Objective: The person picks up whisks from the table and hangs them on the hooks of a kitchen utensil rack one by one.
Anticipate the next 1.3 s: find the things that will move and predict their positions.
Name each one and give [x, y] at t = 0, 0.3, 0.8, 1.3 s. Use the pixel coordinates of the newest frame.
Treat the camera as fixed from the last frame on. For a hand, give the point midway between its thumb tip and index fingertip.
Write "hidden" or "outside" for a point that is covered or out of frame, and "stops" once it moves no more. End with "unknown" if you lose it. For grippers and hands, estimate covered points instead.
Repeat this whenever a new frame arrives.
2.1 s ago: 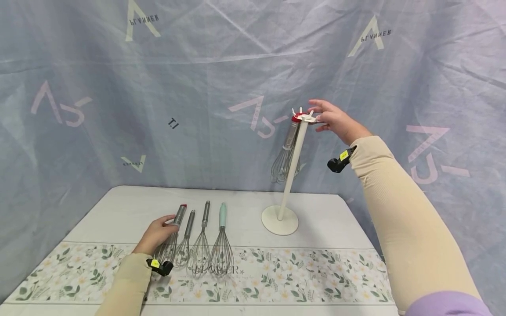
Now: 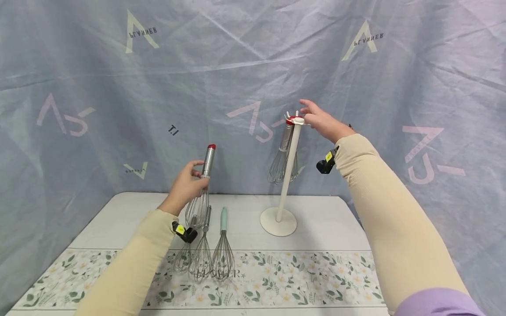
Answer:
steel whisk with red tip: [202, 186] [210, 182] [227, 165] [246, 152]
left hand: [206, 170] [214, 165] [232, 149] [250, 141]

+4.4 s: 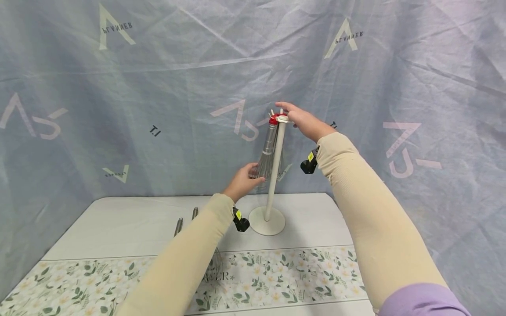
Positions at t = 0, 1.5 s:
left hand: [263, 170] [175, 209]

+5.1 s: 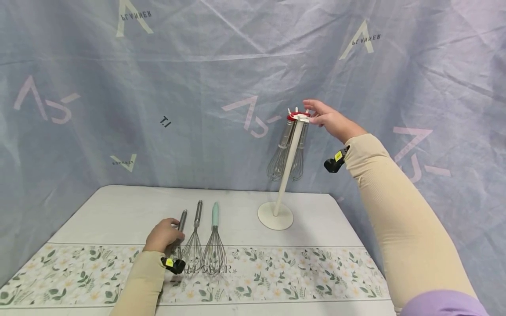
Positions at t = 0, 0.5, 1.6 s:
small steel whisk: [179, 238] [173, 231] [196, 180]
left hand: [179, 231] [175, 224] [200, 170]

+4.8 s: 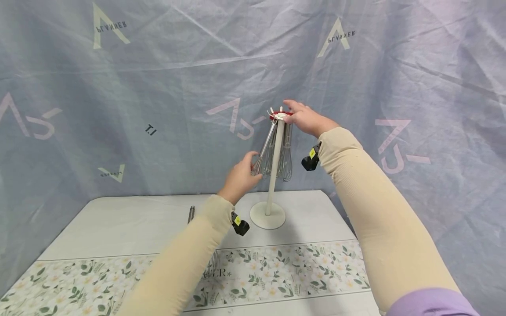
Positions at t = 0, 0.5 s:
left hand: [260, 164] [242, 187]

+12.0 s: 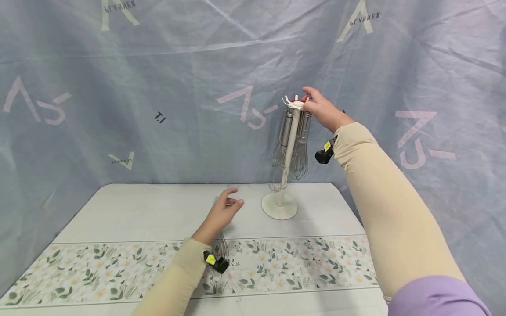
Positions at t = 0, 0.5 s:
left hand: [241, 194] [197, 199]

